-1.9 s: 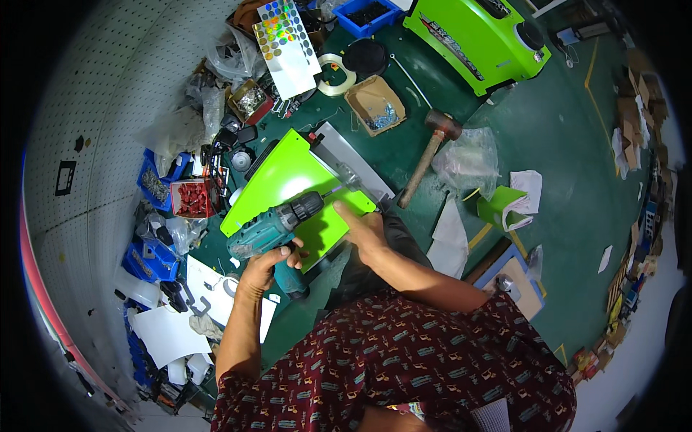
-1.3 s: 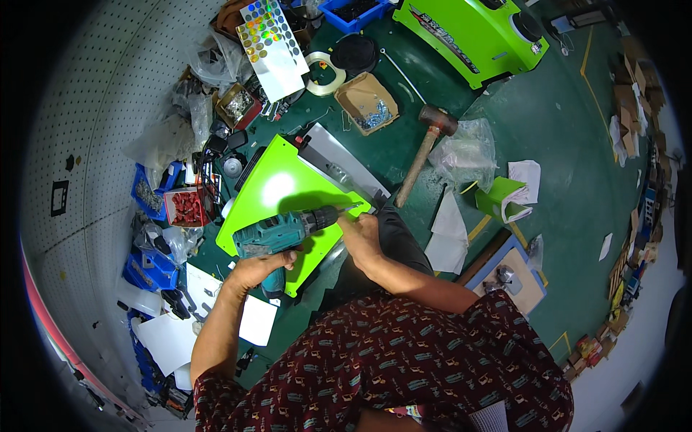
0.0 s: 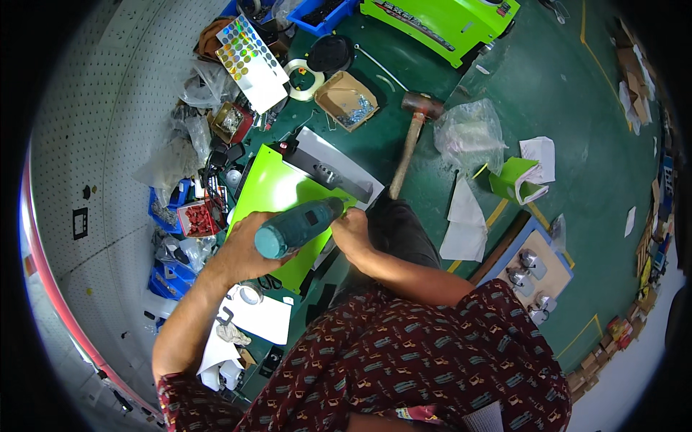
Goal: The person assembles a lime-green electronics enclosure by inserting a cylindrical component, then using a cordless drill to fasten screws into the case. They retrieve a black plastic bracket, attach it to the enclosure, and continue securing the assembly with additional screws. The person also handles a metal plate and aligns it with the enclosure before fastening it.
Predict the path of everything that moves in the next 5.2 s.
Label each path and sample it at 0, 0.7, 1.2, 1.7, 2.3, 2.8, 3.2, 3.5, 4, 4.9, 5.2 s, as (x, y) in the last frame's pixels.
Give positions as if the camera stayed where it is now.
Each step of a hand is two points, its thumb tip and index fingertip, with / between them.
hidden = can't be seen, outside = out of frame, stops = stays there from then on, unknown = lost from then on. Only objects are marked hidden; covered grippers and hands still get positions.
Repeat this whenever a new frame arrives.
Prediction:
teal cordless drill: (297, 227) (305, 224) (330, 217) (256, 270) (238, 202) (242, 170) (245, 166) (239, 172) (252, 227) (283, 314) (280, 321)
lime-green enclosure with black vented end panel: (288, 205) (290, 206) (275, 199) (272, 230) (288, 217) (283, 218) stops
left hand: (292, 253)/(285, 222) (305, 251)/(301, 227) (334, 247)/(327, 226) (280, 275)/(278, 263) (252, 201)/(258, 185) (255, 170)/(266, 162) (260, 165)/(269, 161) (253, 171)/(264, 163) (271, 223)/(273, 210) (296, 312)/(293, 302) (292, 319)/(289, 307)
right hand: (326, 206)/(326, 217) (320, 211)/(325, 213) (332, 201)/(331, 203) (351, 170)/(351, 156) (295, 140)/(303, 148) (297, 145)/(304, 150) (300, 144)/(306, 150) (353, 113)/(354, 113) (359, 108)/(356, 101) (296, 178)/(294, 176) (259, 244)/(260, 247)

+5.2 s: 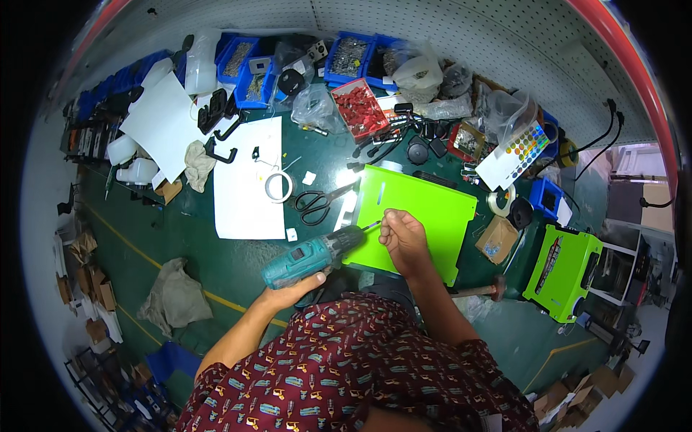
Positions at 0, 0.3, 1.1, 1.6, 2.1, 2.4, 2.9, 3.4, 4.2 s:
teal cordless drill: (305, 260) (295, 259) (298, 204) (309, 181) (315, 174) (322, 163) (264, 184) (277, 187) hidden
lime-green enclosure with black vented end panel: (414, 225) (414, 225) (414, 225) (414, 225) (414, 225) (414, 225) (414, 225) (397, 222) (411, 232)
left hand: (325, 277)/(326, 264) (312, 274)/(309, 260) (313, 224)/(311, 212) (311, 198)/(304, 186) (324, 195)/(329, 181) (331, 190)/(338, 175) (292, 206)/(289, 197) (283, 206)/(281, 183) (452, 208)/(446, 194)
right hand: (391, 215)/(385, 216) (373, 214)/(368, 218) (353, 188)/(352, 182) (350, 190)/(346, 183) (348, 193)/(343, 187) (346, 193)/(339, 186) (446, 212)/(438, 211) (452, 209)/(446, 208) (450, 209)/(442, 218)

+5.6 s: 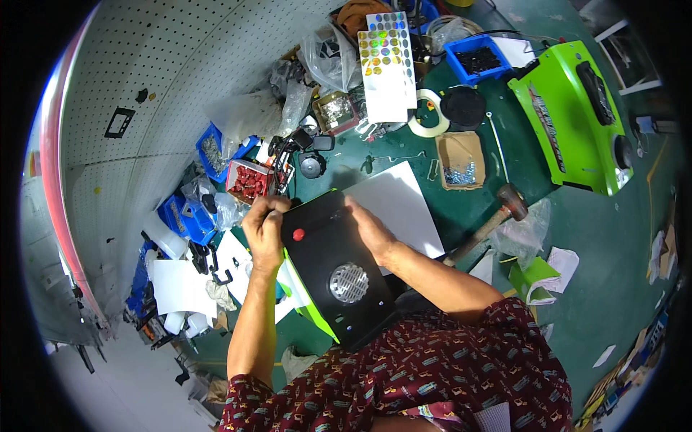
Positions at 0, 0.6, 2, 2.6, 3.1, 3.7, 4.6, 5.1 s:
lime-green enclosure with black vented end panel: (330, 270) (344, 273) (341, 264) (342, 256) (336, 261) (333, 268) (318, 270) (315, 269)
left hand: (275, 215)/(284, 209) (270, 210)/(285, 204) (262, 203)/(285, 182) (287, 235)/(281, 206) (315, 254)/(281, 216) (313, 257)/(280, 222) (332, 303)/(301, 261) (303, 309)/(272, 260)
right hand: (347, 199)/(326, 205) (353, 190)/(344, 179) (343, 160)/(351, 161) (385, 224)/(386, 200) (335, 166)/(346, 161) (331, 173)/(340, 172) (384, 290)/(381, 246) (387, 281)/(363, 252)

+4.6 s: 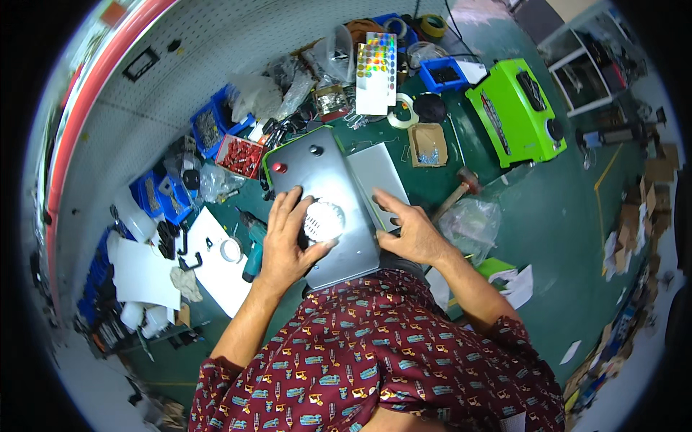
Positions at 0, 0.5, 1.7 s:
left hand: (332, 244)/(309, 199) (305, 249)/(275, 203) (297, 244)/(272, 203)
right hand: (380, 228)/(377, 192) (388, 208)/(367, 187) (355, 231)/(349, 211)

